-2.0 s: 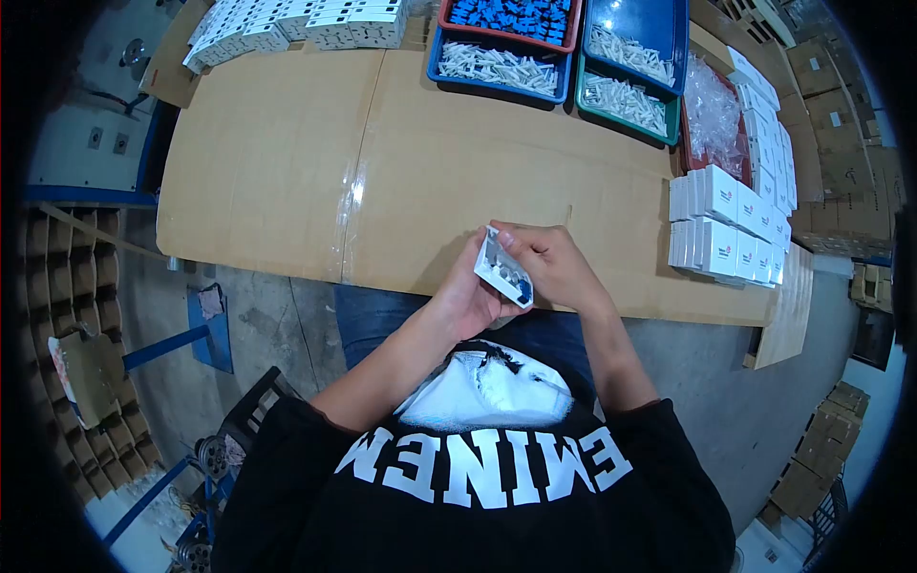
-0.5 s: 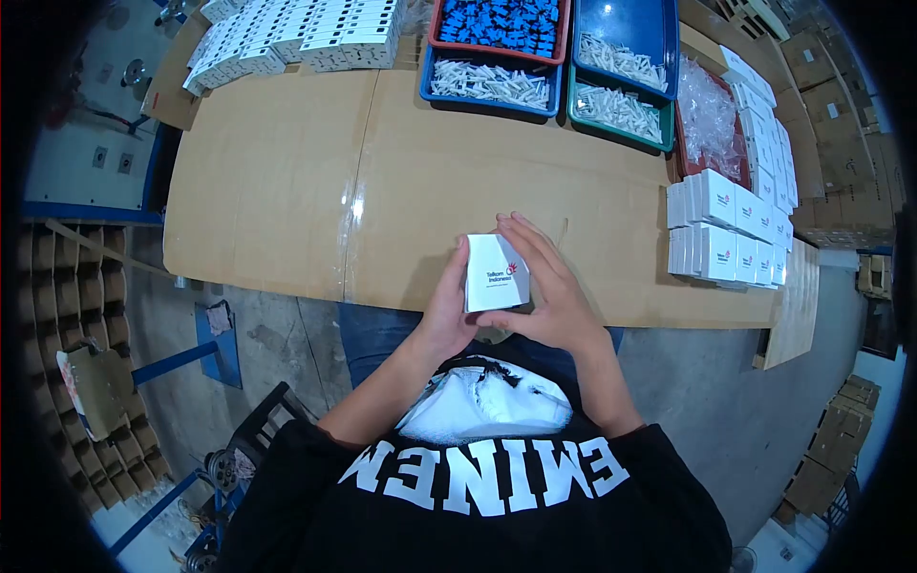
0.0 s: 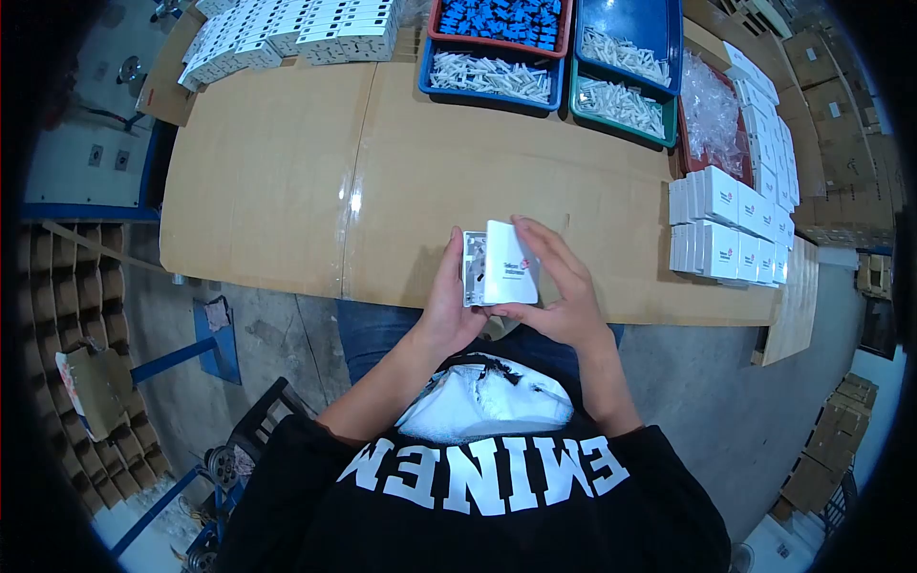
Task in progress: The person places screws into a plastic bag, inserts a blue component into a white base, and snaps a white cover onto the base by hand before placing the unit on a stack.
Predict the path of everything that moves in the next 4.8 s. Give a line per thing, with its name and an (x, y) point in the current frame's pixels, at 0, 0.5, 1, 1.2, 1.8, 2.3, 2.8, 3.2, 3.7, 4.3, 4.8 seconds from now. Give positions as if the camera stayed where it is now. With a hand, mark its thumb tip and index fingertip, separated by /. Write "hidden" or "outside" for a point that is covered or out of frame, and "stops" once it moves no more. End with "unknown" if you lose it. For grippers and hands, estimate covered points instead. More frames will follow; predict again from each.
white plastic base with blue connector: (479, 269) (492, 274) (497, 275) (513, 269) (504, 278) (515, 257) (510, 251) (504, 255) (497, 267) (488, 268) (494, 275)
white plastic cover with logo: (510, 264) (497, 271) (500, 273) (514, 273) (505, 284) (510, 266) (508, 265) (503, 273) (499, 265) (499, 259) (528, 230)
left hand: (452, 229)/(510, 233) (457, 232)/(510, 234) (474, 244)/(506, 243) (499, 257)/(514, 241) (507, 272)/(511, 251) (486, 246)/(482, 217) (487, 248)/(478, 221) (478, 242)/(479, 222) (472, 233)/(482, 227) (469, 238)/(496, 240) (465, 236)/(522, 255)
right hand: (498, 309)/(520, 227) (490, 314)/(500, 240) (489, 316)/(502, 241) (508, 294)/(535, 226) (527, 268)/(529, 252) (515, 282)/(523, 249) (525, 262)/(546, 258) (516, 261)/(534, 268) (503, 284)/(540, 235) (485, 304)/(506, 236) (531, 247)/(509, 207)

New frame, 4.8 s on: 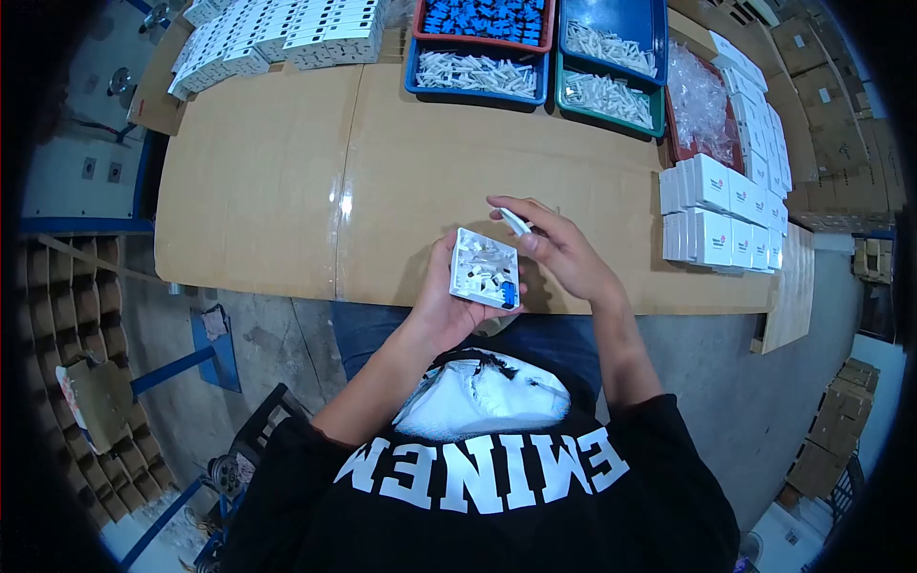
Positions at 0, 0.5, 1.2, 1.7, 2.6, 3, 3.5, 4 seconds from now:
white plastic base with blue connector: (484, 269) (483, 271) (476, 270) (480, 276) (475, 276) (476, 281) (480, 285) (478, 291)
white plastic cover with logo: (516, 222) (489, 236) (480, 245) (496, 245) (476, 251) (477, 262) (482, 267) (487, 278)
left hand: (454, 231)/(512, 248) (453, 238)/(503, 243) (445, 236)/(493, 243) (452, 241)/(503, 253) (446, 241)/(492, 247) (451, 245)/(494, 253) (456, 247)/(498, 263) (460, 245)/(502, 266)
right hand: (519, 239)/(496, 200) (495, 248)/(471, 223) (482, 251)/(465, 234) (500, 243)/(479, 228) (483, 253)/(466, 237) (479, 263)/(466, 247) (483, 272)/(473, 250) (482, 296)/(478, 252)

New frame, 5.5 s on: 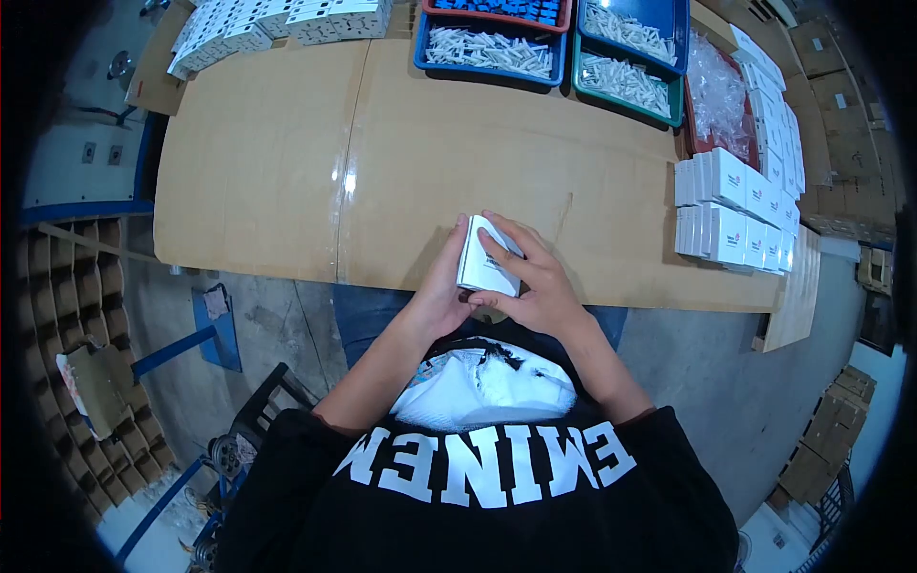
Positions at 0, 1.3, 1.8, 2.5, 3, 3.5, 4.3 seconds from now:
white plastic base with blue connector: (483, 261) (480, 250) (482, 253) (484, 252) (496, 235) (481, 262) (499, 243)
white plastic cover with logo: (491, 258) (488, 247) (489, 250) (488, 247) (496, 254) (484, 279) (500, 256)
left hand: (463, 219)/(501, 232) (441, 202)/(500, 219) (448, 202)/(504, 226) (449, 203)/(502, 223) (488, 262)/(487, 239) (480, 296)/(481, 260) (486, 266)/(488, 232)
right hand: (477, 304)/(477, 236) (477, 294)/(470, 232) (479, 296)/(470, 243) (479, 297)/(468, 244) (498, 286)/(508, 242) (500, 299)/(508, 269) (514, 265)/(524, 235)

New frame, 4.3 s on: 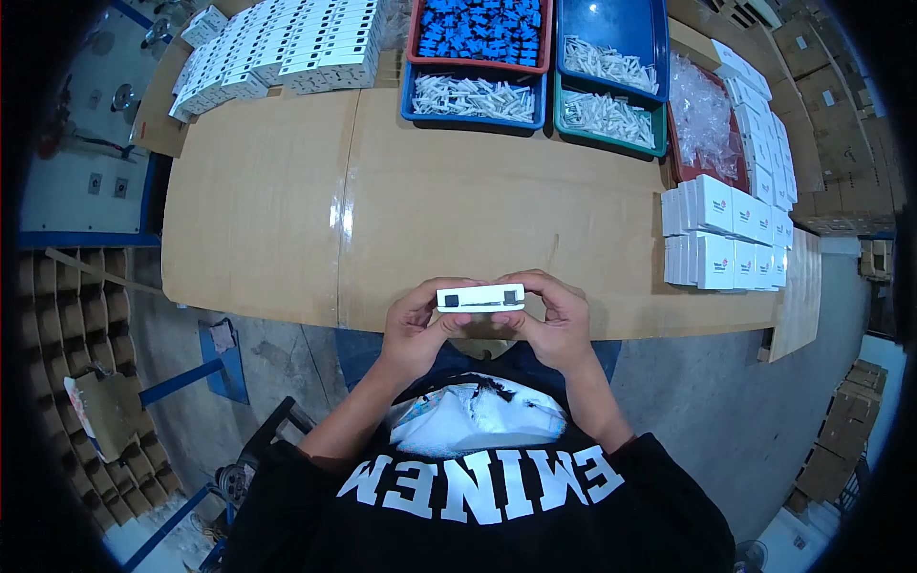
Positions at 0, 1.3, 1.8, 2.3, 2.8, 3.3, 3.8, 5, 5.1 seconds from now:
white plastic base with blue connector: (480, 297) (482, 261) (527, 250) (363, 112) outside (238, 2) (226, 6) (234, 3) (234, 3)
white plastic cover with logo: (481, 308) (494, 267) (534, 246) (358, 106) outside (231, 1) (220, 6) hidden hidden
left hand: (470, 318)/(471, 286) (480, 282)/(468, 248) (377, 275)/(378, 254) (280, 232)/(270, 220) (284, 229)/(265, 216) (290, 225)/(269, 213) (293, 226)/(273, 213) (290, 232)/(268, 218) (292, 235)/(269, 222)
right hand: (494, 316)/(503, 288) (478, 299)/(507, 248) (512, 261)/(526, 229) (361, 116)/(374, 104) (251, 2)/outside outside (222, 19)/(224, 5) (403, 270)/(405, 266) (435, 305)/(435, 298)

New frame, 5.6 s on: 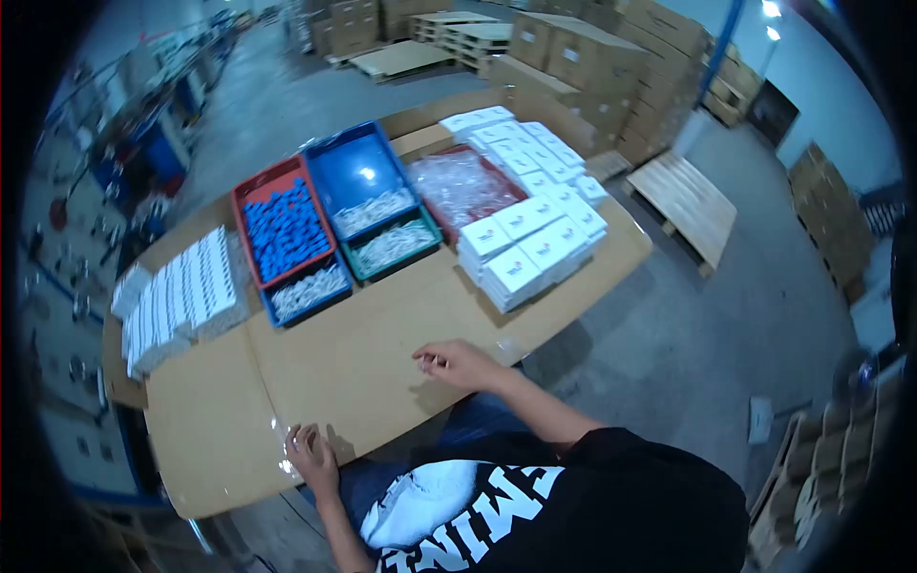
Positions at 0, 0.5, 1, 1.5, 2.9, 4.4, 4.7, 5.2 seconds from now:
white plastic box with logo cover: (589, 189) (589, 189) (583, 183) (542, 175) (348, 403) (353, 405) (353, 403) (340, 399)
left hand: (317, 442)/(308, 431) (353, 424)/(343, 409) (351, 422)/(340, 408) (352, 423)/(339, 408) (330, 394)/(353, 380) (344, 401)/(360, 392) (345, 399)/(356, 387) (337, 396)/(326, 380)
right hand: (423, 367)/(418, 358) (577, 188)/(588, 186) (567, 187)/(584, 192) (550, 191)/(561, 179) (363, 433)/(333, 378) (371, 417)/(347, 386) (369, 412)/(344, 385) (347, 413)/(340, 380)

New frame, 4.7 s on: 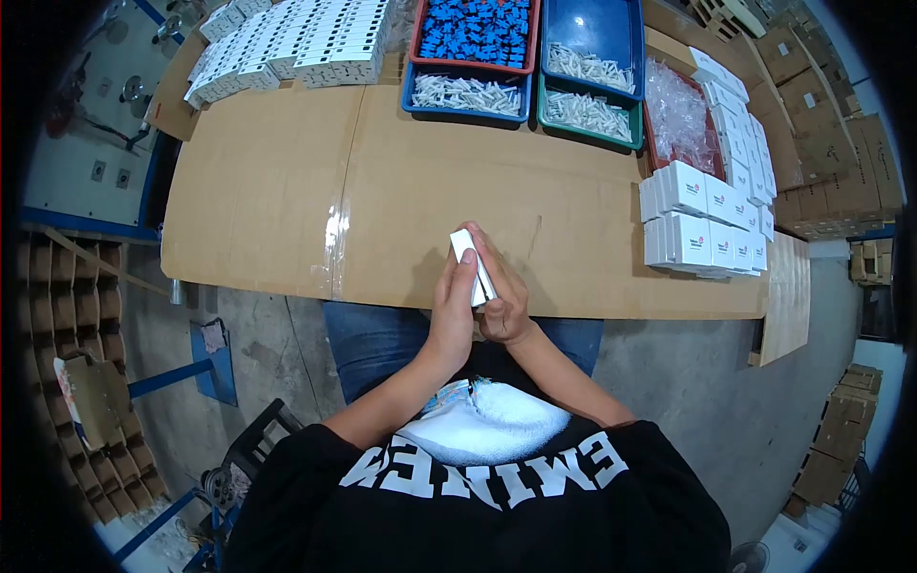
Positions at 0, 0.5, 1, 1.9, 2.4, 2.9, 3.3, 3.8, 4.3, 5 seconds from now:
white plastic box with logo cover: (473, 266) (461, 253) (462, 252) (455, 280) (455, 307) (442, 257) (455, 264) stops
left hand: (463, 254)/(475, 241) (461, 248)/(449, 213) (463, 267)/(445, 219) (462, 310)/(449, 235) (461, 348)/(448, 269) (408, 233)/(427, 208) (422, 234)/(471, 241) (432, 239)/(469, 245) (432, 241)/(464, 246) (427, 239)/(461, 245)
right hand: (497, 299)/(477, 238) (463, 279)/(471, 226) (474, 279)/(471, 235) (457, 269)/(450, 253) (467, 302)/(455, 268) (465, 284)/(462, 250) (448, 301)/(465, 239) (453, 302)/(464, 242) (457, 295)/(464, 241) (466, 285)/(461, 239)

